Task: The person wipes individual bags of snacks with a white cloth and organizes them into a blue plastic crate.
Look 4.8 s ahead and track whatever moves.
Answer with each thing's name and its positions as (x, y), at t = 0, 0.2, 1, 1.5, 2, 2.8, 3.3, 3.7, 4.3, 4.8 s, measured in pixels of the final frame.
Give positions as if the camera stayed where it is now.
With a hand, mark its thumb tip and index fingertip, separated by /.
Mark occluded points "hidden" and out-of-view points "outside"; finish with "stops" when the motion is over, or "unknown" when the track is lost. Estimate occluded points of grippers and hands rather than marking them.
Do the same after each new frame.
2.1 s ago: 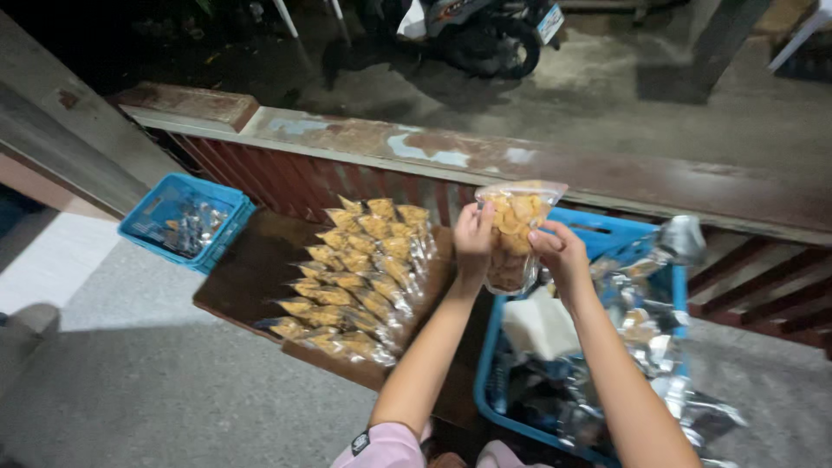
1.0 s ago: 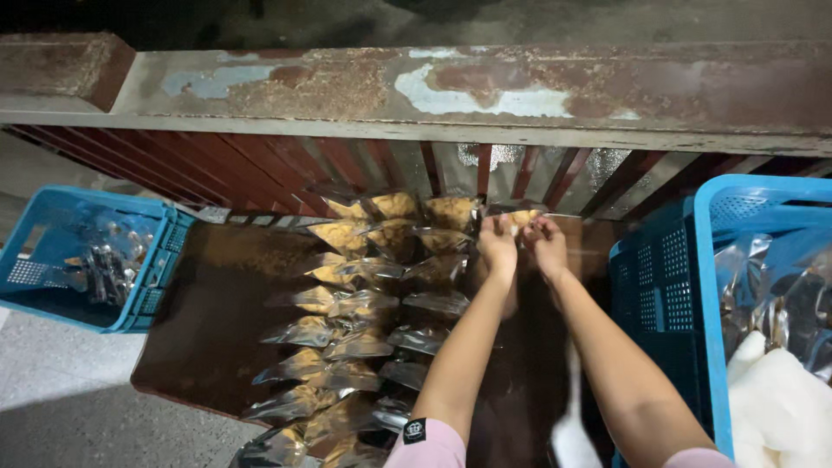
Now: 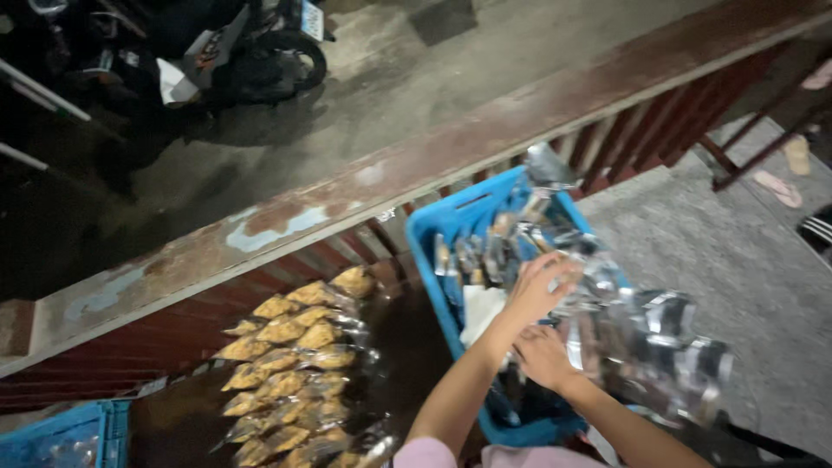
white cloth: (482, 312) (541, 339) (580, 275) (599, 276) (630, 254) (636, 261) (676, 302) (650, 279) (636, 267) (643, 269)
clear and foil bag of yellow snacks: hidden (542, 259) (502, 261) (531, 301) (562, 305) (562, 309) (568, 315) (564, 316) (558, 316) (563, 321)
left hand: (573, 287)/(575, 267) (564, 289)/(562, 264) (470, 243)/(467, 240) (492, 235)/(492, 233) (536, 226)/(535, 224) (539, 231)/(539, 233) (545, 242)/(549, 248) (553, 248)/(555, 245) (541, 246)/(544, 247) (555, 250)/(560, 243)
right hand: (516, 353)/(514, 343) (557, 332)/(547, 326) (607, 263)/(579, 254) (586, 254)/(568, 233) (609, 237)/(591, 224) (611, 243)/(600, 225) (655, 266)/(626, 264) (621, 266)/(608, 254) (610, 249)/(605, 244) (617, 256)/(610, 245)

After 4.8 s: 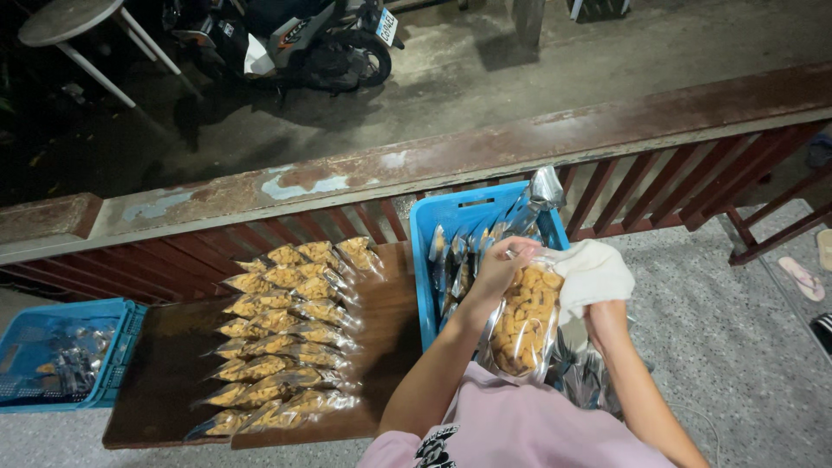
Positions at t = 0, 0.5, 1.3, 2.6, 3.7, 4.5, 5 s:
white cloth: (594, 276) (608, 255) (602, 263) (545, 239) (547, 242) (541, 246) (569, 274)
left hand: (534, 252)/(540, 247) (532, 257)/(533, 251) (532, 251)/(530, 251) (523, 247)/(525, 252) (531, 245)/(537, 255) (527, 248)/(541, 258) (517, 243)/(531, 250)
right hand: (585, 269)/(581, 258) (606, 253)/(604, 235) (622, 246)/(616, 232) (543, 262)/(555, 251) (560, 263)/(539, 246) (563, 260)/(539, 252) (585, 271)/(569, 259)

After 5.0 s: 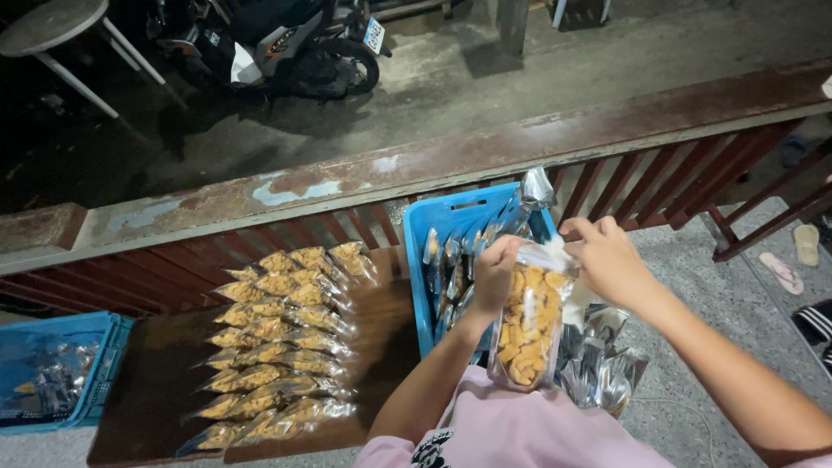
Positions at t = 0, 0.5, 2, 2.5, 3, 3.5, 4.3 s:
white cloth: (567, 270) (582, 272) (564, 309) (541, 311) (544, 311) (544, 288) (528, 274)
clear and foil bag of yellow snacks: (530, 317) (534, 318) (513, 309) (512, 276) (521, 270) (519, 251) (508, 255)
left hand: (516, 241)/(529, 247) (520, 250)/(527, 244) (502, 237)/(513, 241) (472, 211)/(491, 215) (502, 230)/(503, 228) (524, 274)/(527, 222) (466, 246)/(520, 219)
right hand: (583, 268)/(567, 256) (595, 254)/(587, 234) (539, 253)/(551, 243) (543, 267)/(533, 248) (547, 272)/(540, 261) (543, 202)/(544, 185) (514, 252)/(516, 221)

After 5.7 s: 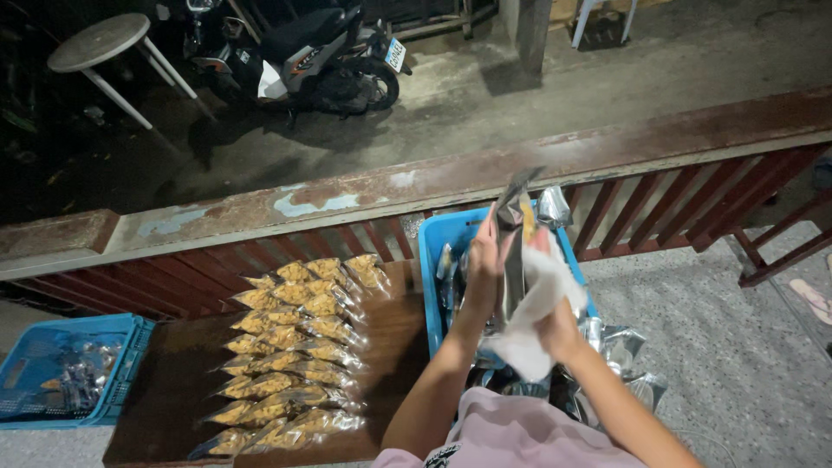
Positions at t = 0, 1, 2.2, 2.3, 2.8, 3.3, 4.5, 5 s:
white cloth: (536, 309) (515, 356) (479, 328) (479, 328) (479, 328) (479, 328) (670, 320) (652, 310)
clear and foil bag of yellow snacks: (514, 243) (490, 246) (378, 298) (378, 300) (369, 292) stops
clear and foil bag of yellow snacks: hidden hidden hidden hidden hidden hidden (530, 290) (565, 357)
left hand: (479, 227)/(491, 204) (452, 223)/(474, 202) (361, 312)/(354, 296) (368, 314)/(358, 300) (367, 308)/(368, 304) (430, 293)/(428, 283) (493, 236)/(499, 226) (535, 281)/(541, 270)
right hand: (556, 286)/(541, 241) (524, 339)/(530, 300) (396, 289)/(394, 288) (392, 294)/(393, 295) (384, 293)/(384, 284) (504, 327)/(512, 309) (660, 309)/(636, 302) (669, 293)/(628, 271)

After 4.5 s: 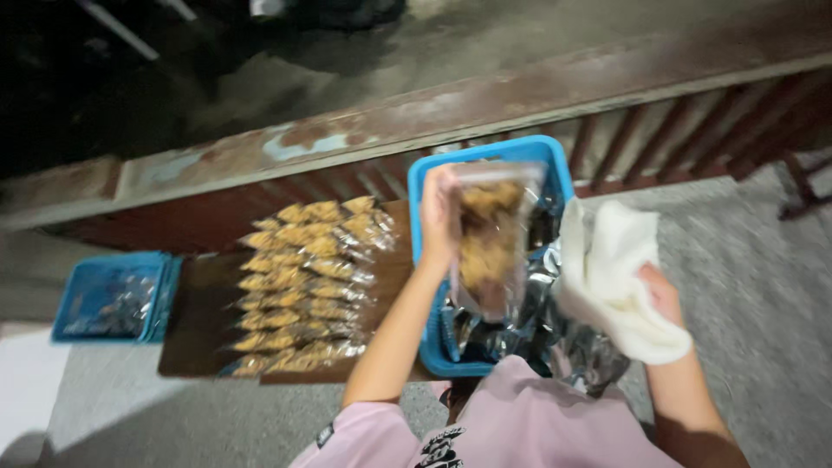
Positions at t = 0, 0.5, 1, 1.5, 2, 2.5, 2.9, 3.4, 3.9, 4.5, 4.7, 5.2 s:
white cloth: (616, 279) (564, 281) (571, 289) (540, 239) (546, 244) (516, 246) (515, 260) (516, 260) (521, 255) (566, 270) (530, 301) (522, 288)
clear and foil bag of yellow snacks: (491, 239) (518, 308) (518, 312) (519, 315) (524, 308) (521, 313) (522, 312) (519, 306) (524, 308) (522, 305) (532, 306) (520, 321)
left hand: (454, 182)/(463, 171) (494, 231)/(503, 219) (526, 215)/(532, 215) (531, 229)/(539, 216) (526, 219)/(546, 223) (525, 215)/(529, 231) (520, 215)/(539, 227) (507, 209)/(535, 215) (515, 212)/(542, 217) (505, 215)/(508, 228) (515, 217)/(519, 220) (514, 230)/(527, 223)
right hand: (629, 260)/(610, 251) (624, 250)/(587, 223) (602, 249)/(598, 242) (539, 275)/(545, 231) (552, 245)/(570, 230) (539, 241)/(536, 221) (547, 236)/(547, 229) (560, 237)/(568, 225) (568, 240)/(563, 227) (617, 229)/(630, 229) (620, 225)/(602, 211) (551, 244)/(542, 219)

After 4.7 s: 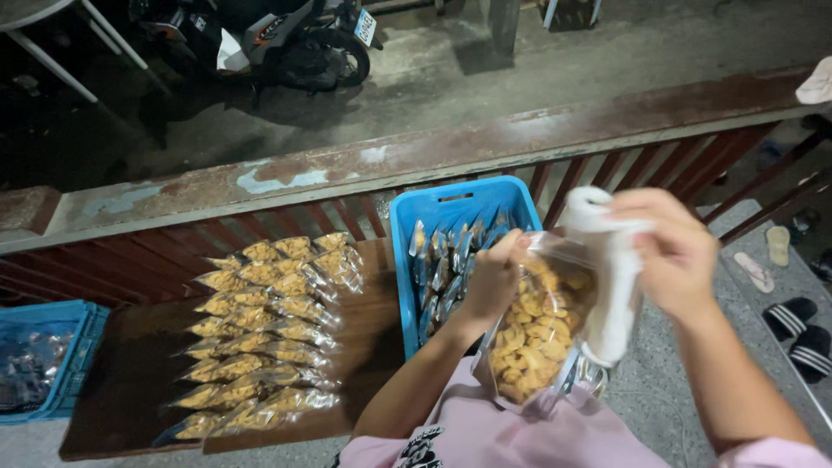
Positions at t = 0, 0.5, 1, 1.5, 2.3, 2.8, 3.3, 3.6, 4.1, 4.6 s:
white cloth: (608, 266) (559, 282) (579, 277) (575, 274) (521, 272) (518, 256) (507, 263) (512, 293) (500, 291) (536, 284)
clear and foil bag of yellow snacks: (539, 322) (534, 335) (534, 325) (517, 289) (494, 251) (482, 209) (466, 213) (466, 215) (481, 198) (504, 222)
left hand: (519, 240)/(520, 244) (522, 249)/(533, 243) (531, 244)/(533, 242) (497, 214)/(498, 229) (520, 258)/(532, 244) (473, 219)/(489, 217) (442, 221)/(506, 213) (421, 205)/(463, 179) (444, 196)/(475, 179) (501, 246)/(493, 214)
right hand: (629, 232)/(608, 223) (553, 263)/(545, 241) (550, 256)/(544, 233) (569, 245)/(560, 238) (513, 238)/(516, 201) (506, 262)/(516, 226) (486, 270)/(521, 218) (516, 277)/(528, 244) (500, 314)/(498, 275) (530, 192)/(588, 149)

